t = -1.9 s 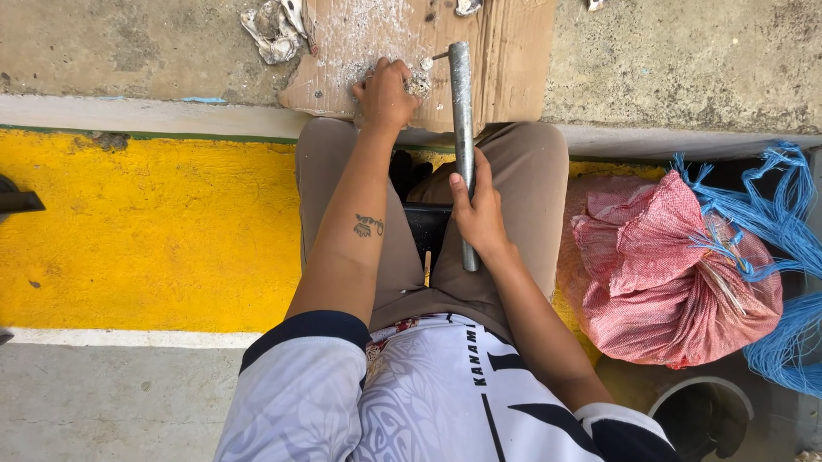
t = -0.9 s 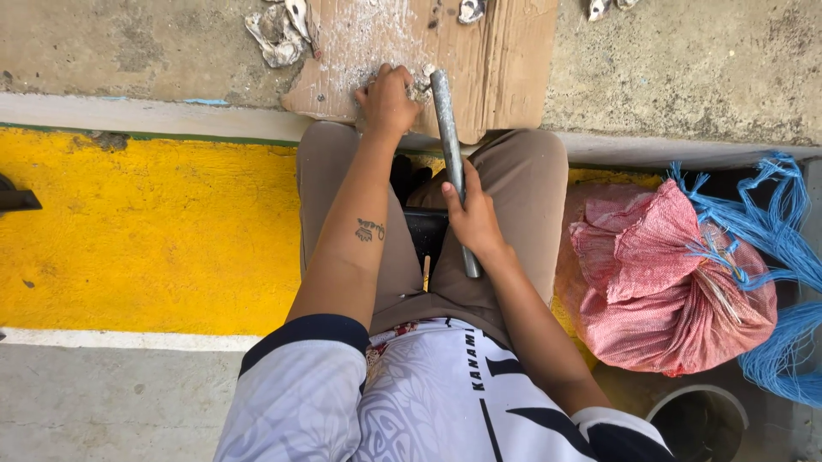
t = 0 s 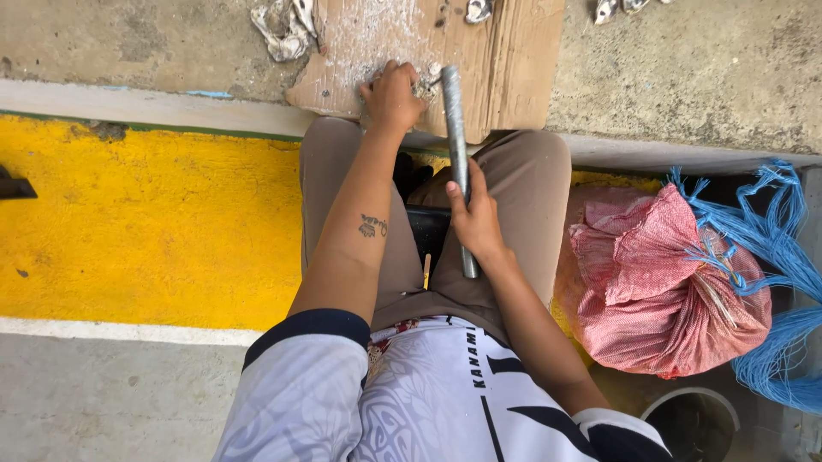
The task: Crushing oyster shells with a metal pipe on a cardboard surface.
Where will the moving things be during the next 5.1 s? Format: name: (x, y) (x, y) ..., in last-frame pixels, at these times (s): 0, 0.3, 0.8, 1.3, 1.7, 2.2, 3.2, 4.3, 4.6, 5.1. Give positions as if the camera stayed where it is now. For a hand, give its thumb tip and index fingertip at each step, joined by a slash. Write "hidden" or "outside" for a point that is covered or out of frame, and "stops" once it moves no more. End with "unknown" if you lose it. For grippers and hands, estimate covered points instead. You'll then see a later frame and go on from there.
metal pipe with a spike: (460, 173) (456, 175) (461, 172) (462, 173) (459, 174) (461, 175) (458, 178) (489, 172) stops
rough gray-white oyster shell: (423, 82) (420, 83) (423, 88) (424, 89) (425, 87) (425, 86) (423, 85) (466, 122) outside hidden
left hand: (422, 107)/(415, 83) (423, 108)/(414, 83) (421, 109)/(416, 86) (424, 112)/(417, 87) (415, 105)/(417, 83) (419, 110)/(416, 85) (422, 111)/(416, 84) (461, 119)/(464, 119) (229, 18)/outside outside
right hand: (448, 185)/(466, 159) (448, 182)/(466, 157) (451, 189)/(471, 161) (452, 186)/(471, 160) (452, 187)/(472, 161) (450, 184)/(469, 158) (451, 187)/(470, 162) (483, 172)/(482, 160) (489, 170)/(485, 167) (479, 173)/(478, 168)

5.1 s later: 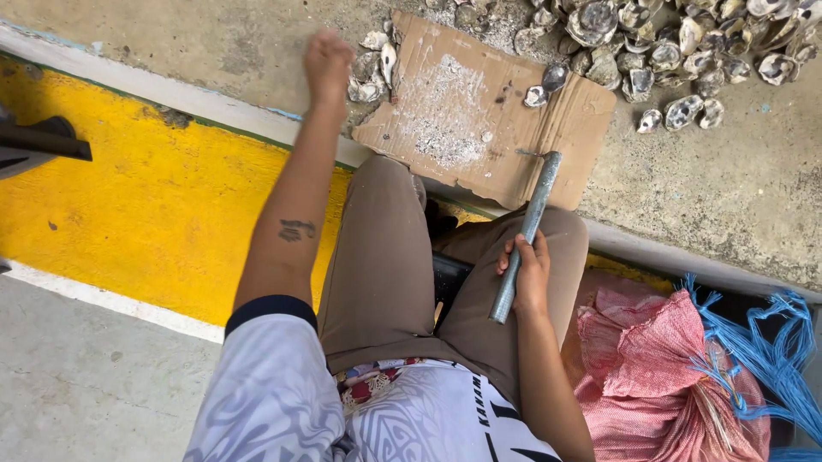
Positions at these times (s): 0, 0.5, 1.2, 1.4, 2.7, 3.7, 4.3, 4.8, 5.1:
metal pipe with a spike: (527, 237) (526, 236) (526, 236) (522, 239) (507, 235) (529, 217) (506, 229) stops
small gray oyster shell with white interior: (536, 96) (534, 95) (513, 105) (483, 140) stops
left hand: (337, 41)/(340, 36) (525, 103)/(521, 90) (511, 97)/(517, 100) (483, 148)/(490, 134) (477, 164)/(481, 145) stops
right hand: (521, 236)/(520, 231) (518, 235)/(520, 224) (515, 234)/(519, 221) (512, 238)/(519, 223) (492, 245)/(516, 223) (505, 239)/(536, 216) (497, 235)/(525, 210) stops

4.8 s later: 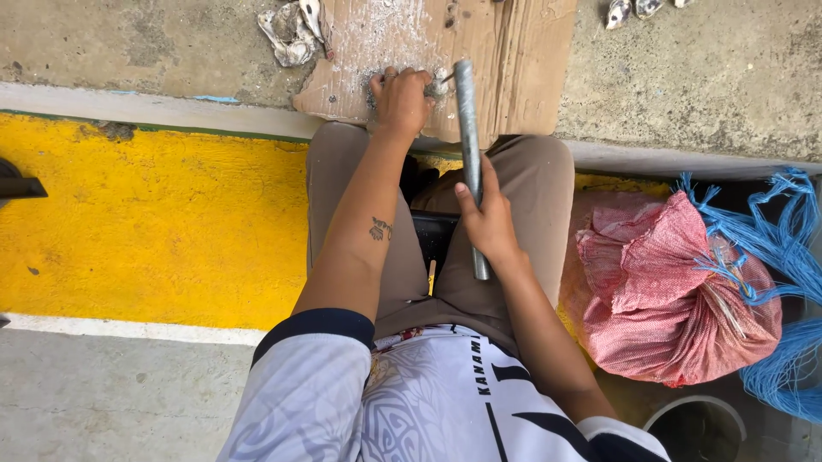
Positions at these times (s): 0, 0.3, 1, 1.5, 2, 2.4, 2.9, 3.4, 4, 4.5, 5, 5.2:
metal pipe with a spike: (471, 171) (468, 174) (484, 157) (468, 170) (471, 173) (470, 168) (476, 163) (478, 161) (474, 169) (481, 158) (469, 176) (479, 166)
left hand: (429, 103)/(430, 81) (428, 103)/(428, 83) (428, 103)/(428, 82) (425, 99)/(426, 82) (425, 102)/(426, 81) (427, 100)/(428, 79) (425, 101)/(428, 79) (426, 102)/(428, 81) (423, 100)/(430, 88) (415, 96)/(427, 80) (422, 104)/(428, 84) (419, 102)/(428, 85)

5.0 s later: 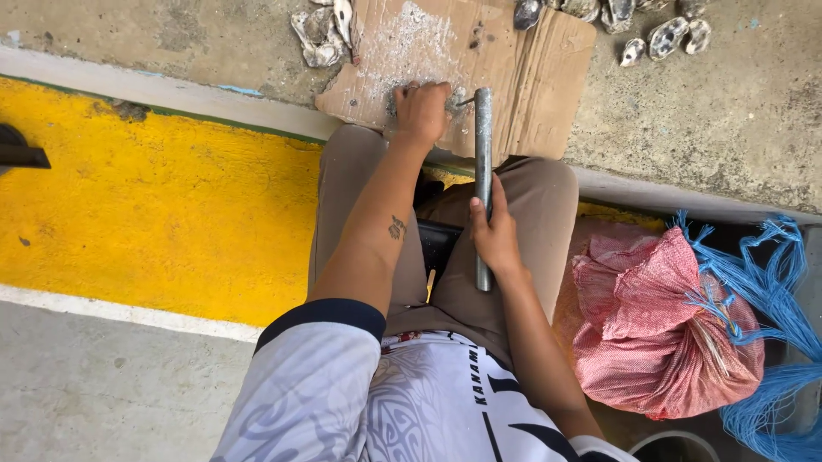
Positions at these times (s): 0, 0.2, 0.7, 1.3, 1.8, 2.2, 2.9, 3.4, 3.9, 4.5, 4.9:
metal pipe with a spike: (483, 190) (495, 181) (489, 184) (495, 179) (492, 177) (487, 179) (511, 184) (513, 184) (511, 188) (505, 193) (501, 191)
small gray oyster shell with white interior: (456, 100) (455, 100) (453, 101) (452, 98) (452, 98) (454, 98) (453, 107) (447, 107) (444, 178) hidden hidden
left hand: (440, 115)/(448, 96) (437, 112)/(448, 96) (434, 112)/(447, 95) (439, 114)/(445, 91) (441, 113)/(446, 93) (444, 113)/(447, 95) (438, 113)/(445, 96) (449, 119)/(448, 116) (436, 175)/(440, 174) outside outside
right hand: (478, 197)/(500, 170) (479, 196)/(502, 169) (478, 194)/(498, 168) (479, 191)/(500, 163) (479, 193)/(500, 164) (474, 193)/(498, 165) (501, 196)/(520, 172) (502, 194)/(522, 172) (501, 195)/(517, 174) (496, 197)/(511, 177) (489, 196)/(508, 174)

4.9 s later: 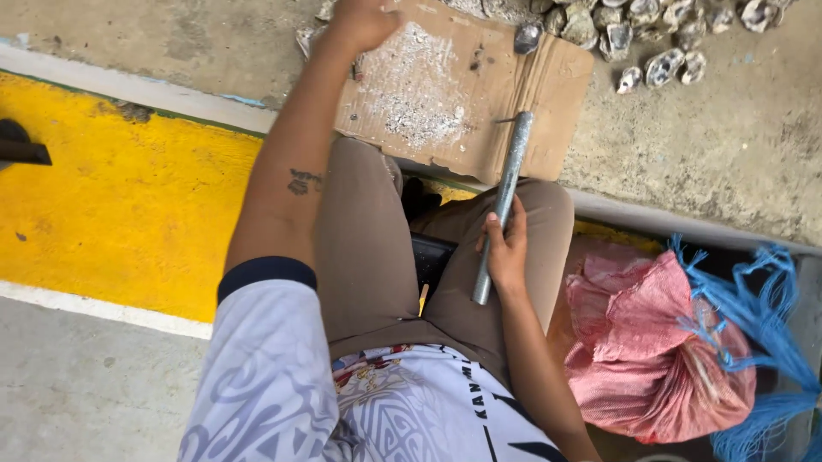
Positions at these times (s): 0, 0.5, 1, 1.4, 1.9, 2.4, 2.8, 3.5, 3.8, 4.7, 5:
metal pipe with a spike: (503, 208) (505, 193) (502, 191) (505, 193) (502, 195) (495, 193) (498, 192) (516, 183) stops
oyster shell with dark purple interior: (527, 37) (531, 21) (493, 75) (473, 114) (475, 108) (474, 105) (471, 106) stops
left hand: (403, 13)/(385, 2) (517, 58)/(515, 24) (477, 68)/(476, 70) (458, 134)/(458, 98) (461, 130)/(463, 99) (461, 127)/(461, 97) (458, 128)/(458, 98) stops
right hand: (492, 213)/(512, 191) (491, 202)/(512, 183) (490, 197)/(510, 176) (491, 201)/(513, 179) (492, 204)/(508, 180) (484, 204)/(507, 178) (487, 202)/(516, 173) (496, 200)/(526, 175) (498, 200)/(525, 175) (496, 202)/(524, 178) (493, 200)/(518, 174)

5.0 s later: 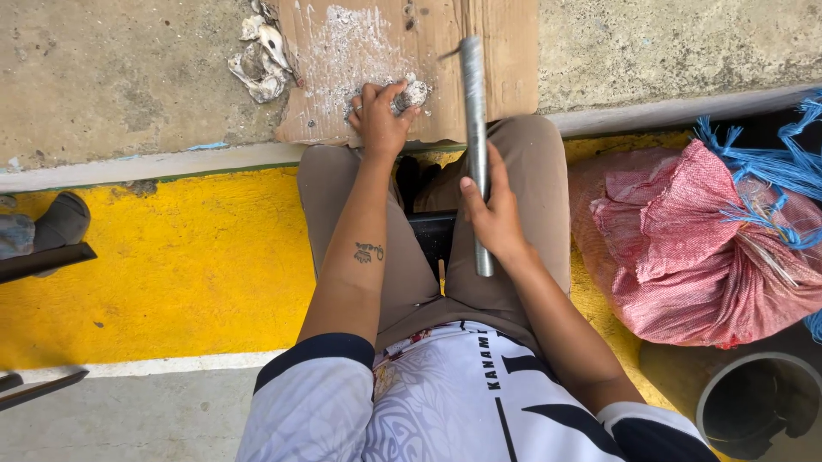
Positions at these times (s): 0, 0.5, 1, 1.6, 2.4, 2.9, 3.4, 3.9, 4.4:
metal pipe with a spike: (478, 158) (485, 149) (481, 153) (464, 168) (463, 170) (464, 171) (465, 169) (475, 165) (476, 158)

